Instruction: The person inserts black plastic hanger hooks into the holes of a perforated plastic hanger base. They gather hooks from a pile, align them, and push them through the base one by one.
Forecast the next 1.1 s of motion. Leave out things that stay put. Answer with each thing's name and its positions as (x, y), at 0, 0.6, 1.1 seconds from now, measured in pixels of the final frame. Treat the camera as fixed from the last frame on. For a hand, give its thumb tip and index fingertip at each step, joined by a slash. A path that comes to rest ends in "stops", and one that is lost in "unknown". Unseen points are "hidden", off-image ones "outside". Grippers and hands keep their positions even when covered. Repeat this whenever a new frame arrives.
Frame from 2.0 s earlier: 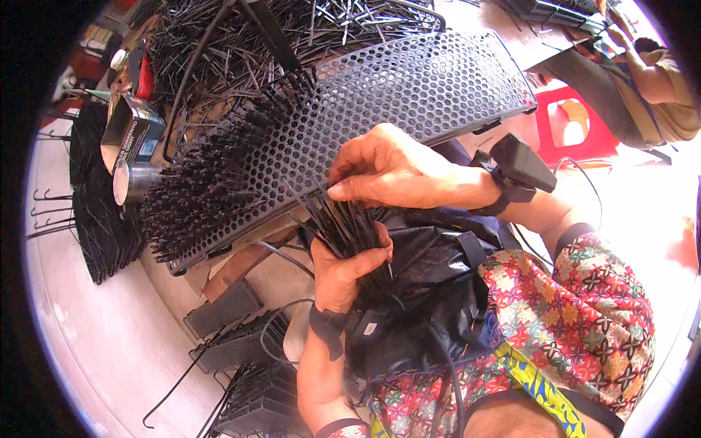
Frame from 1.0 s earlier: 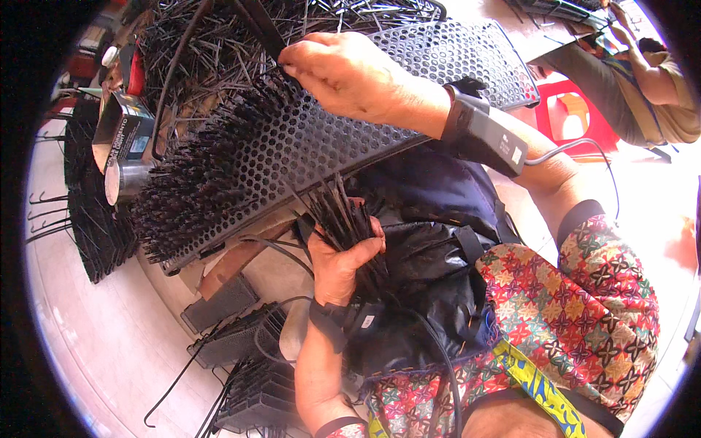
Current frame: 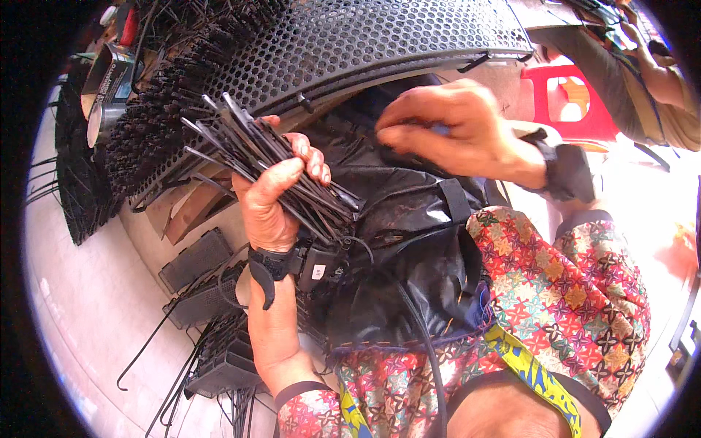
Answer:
bundle of black plastic hooks: (268, 166) (229, 199) (241, 180)
left hand: (296, 167)/(275, 118) (203, 188)/(201, 129) (218, 159)/(204, 118)
right hand: (385, 141)/(385, 128) (346, 156)/(348, 156) (328, 178)/(328, 183)

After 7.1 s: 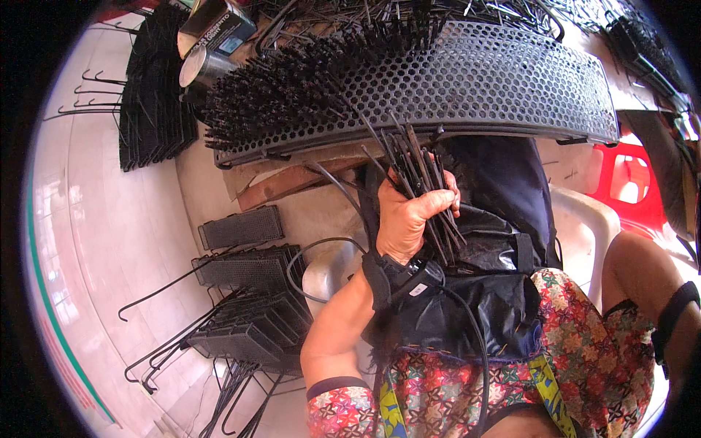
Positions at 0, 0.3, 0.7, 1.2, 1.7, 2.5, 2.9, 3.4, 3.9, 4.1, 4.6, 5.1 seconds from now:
bundle of black plastic hooks: (421, 184) (418, 185) (420, 195) (411, 198) (408, 181) (403, 181) (407, 186) (419, 190) (427, 188) (426, 196) (412, 187) (411, 189)
black plastic hook: hidden hidden hidden hidden hidden hidden hidden (523, 192) (503, 121) (455, 82) (380, 45) hidden
left hand: (453, 194)/(435, 160) (446, 195)/(429, 161) (434, 200)/(419, 163) (431, 195)/(415, 162) (434, 193)/(419, 164) (426, 185)/(416, 153) (429, 188)/(418, 159) (441, 194)/(429, 162) (448, 198)/(439, 169) (448, 209)/(439, 177) (438, 200)/(434, 181) (443, 208)/(433, 171)

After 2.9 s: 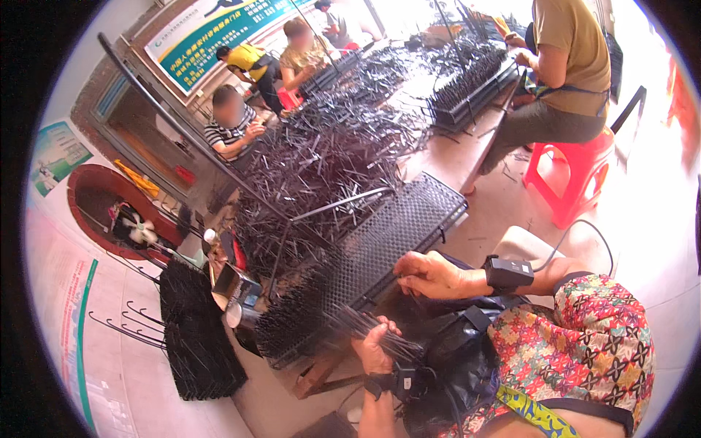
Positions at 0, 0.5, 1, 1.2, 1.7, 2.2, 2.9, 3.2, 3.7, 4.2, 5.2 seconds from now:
bundle of black plastic hooks: (375, 333) (382, 331) (391, 329) (394, 334) (378, 332) (375, 333) (383, 334) stops
black plastic hook: hidden (416, 292) (386, 271) (355, 273) (321, 276) hidden hidden hidden hidden hidden hidden
black plastic hook: hidden hidden hidden hidden hidden hidden (357, 286) (333, 262) (322, 266) hidden hidden
left hand: (385, 327)/(373, 317) (393, 326)/(379, 315) (405, 326)/(392, 316) (410, 332)/(396, 320) (394, 329)/(388, 322) (394, 330)/(381, 318) (399, 333)/(389, 318) (400, 334)/(389, 319) (401, 335)/(393, 322) (405, 336)/(394, 320) (404, 333)/(400, 325)
right hand: (402, 282)/(398, 274) (405, 276)/(403, 269) (381, 255)/(381, 248) (348, 256)/(352, 251) (316, 266)/(322, 259) (320, 292)/(334, 281) (338, 270)/(348, 272) (324, 252)/(330, 248) (319, 264)/(328, 257) (334, 274)/(331, 269) (374, 311)/(375, 303)

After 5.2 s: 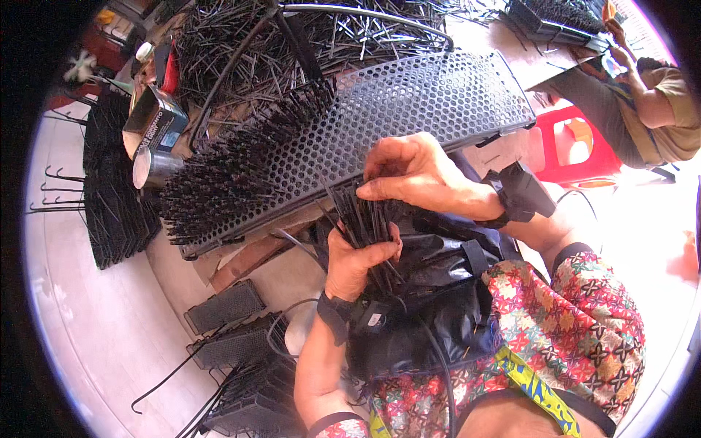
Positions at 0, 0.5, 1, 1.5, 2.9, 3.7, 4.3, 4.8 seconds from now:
bundle of black plastic hooks: (365, 228) (364, 224) (384, 228) (389, 219) (367, 232) (374, 235) (361, 243) (359, 243)
black plastic hook: hidden hidden hidden hidden hidden (374, 215) (264, 132) hidden
left hand: (395, 244)/(389, 227) (394, 242)/(388, 227) (418, 247)/(405, 222) (421, 249)/(411, 218) (400, 247)/(388, 225) (404, 252)/(394, 226) (390, 253)/(380, 234) (391, 250)/(379, 230)
right hand: (364, 197)/(367, 184) (391, 200)/(393, 190) (415, 210)/(407, 204) (416, 184)/(409, 180) (306, 104)/(308, 94) (373, 181)/(377, 182) (264, 120)/(265, 109) (256, 156)/(269, 131)

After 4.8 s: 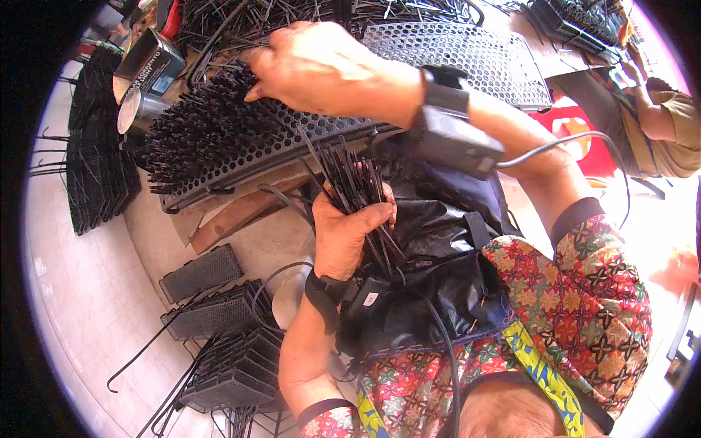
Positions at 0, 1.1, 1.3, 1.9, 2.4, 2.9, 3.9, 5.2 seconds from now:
bundle of black plastic hooks: (357, 195) (362, 194) (366, 197) (379, 195) (379, 192) (368, 194) stops
black plastic hook: hidden hidden hidden (363, 178) (370, 142) (338, 65) (330, 59) (271, 63)
left hand: (392, 204)/(380, 184) (395, 207)/(383, 186) (399, 209)/(386, 183) (406, 210)/(392, 186) (404, 209)/(391, 182) (396, 205)/(383, 178) stops
right hand: (259, 94)/(276, 70) (280, 95)/(286, 76) (325, 158)/(330, 142) (359, 148)/(350, 147) (372, 109)/(366, 108) (367, 28)/(361, 24) (344, 41)/(334, 36) (284, 65)/(279, 55)

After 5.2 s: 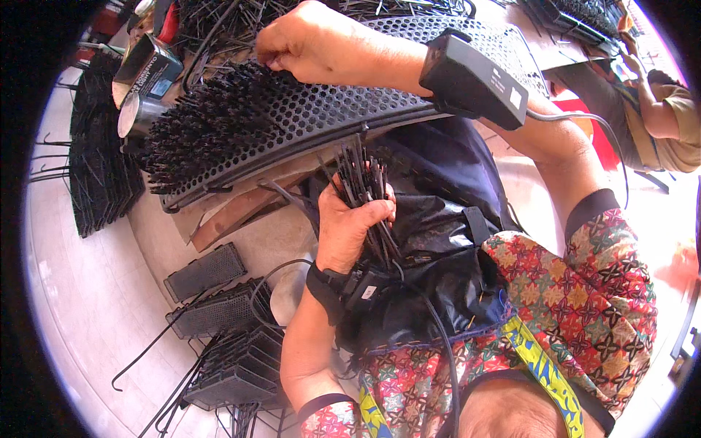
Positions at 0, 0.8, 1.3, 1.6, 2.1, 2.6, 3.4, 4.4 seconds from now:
bundle of black plastic hooks: (365, 192) (353, 189) (359, 195) (360, 194) (350, 190) (349, 191) (354, 188) (354, 185)
black plastic hook: hidden hidden (355, 159) (346, 158) (256, 66) hidden hidden hidden
black plastic hook: hidden hidden hidden hidden hidden hidden (331, 115) (303, 61)
black plastic hook: hidden hidden hidden hidden hidden hidden (342, 120) (338, 85)
left hand: (390, 202)/(382, 177) (384, 201)/(376, 172) (390, 214)/(382, 172) (389, 214)/(382, 173) (378, 199)/(368, 165) (378, 201)/(367, 164) (381, 195)/(369, 165) (379, 191)/(366, 154)
right hand: (274, 67)/(268, 58) (336, 126)/(340, 102) (351, 132)/(352, 134) (340, 122)/(332, 109) (256, 69)/(255, 50) (272, 114)/(294, 91) (322, 84)/(326, 87) (305, 34)/(306, 36)

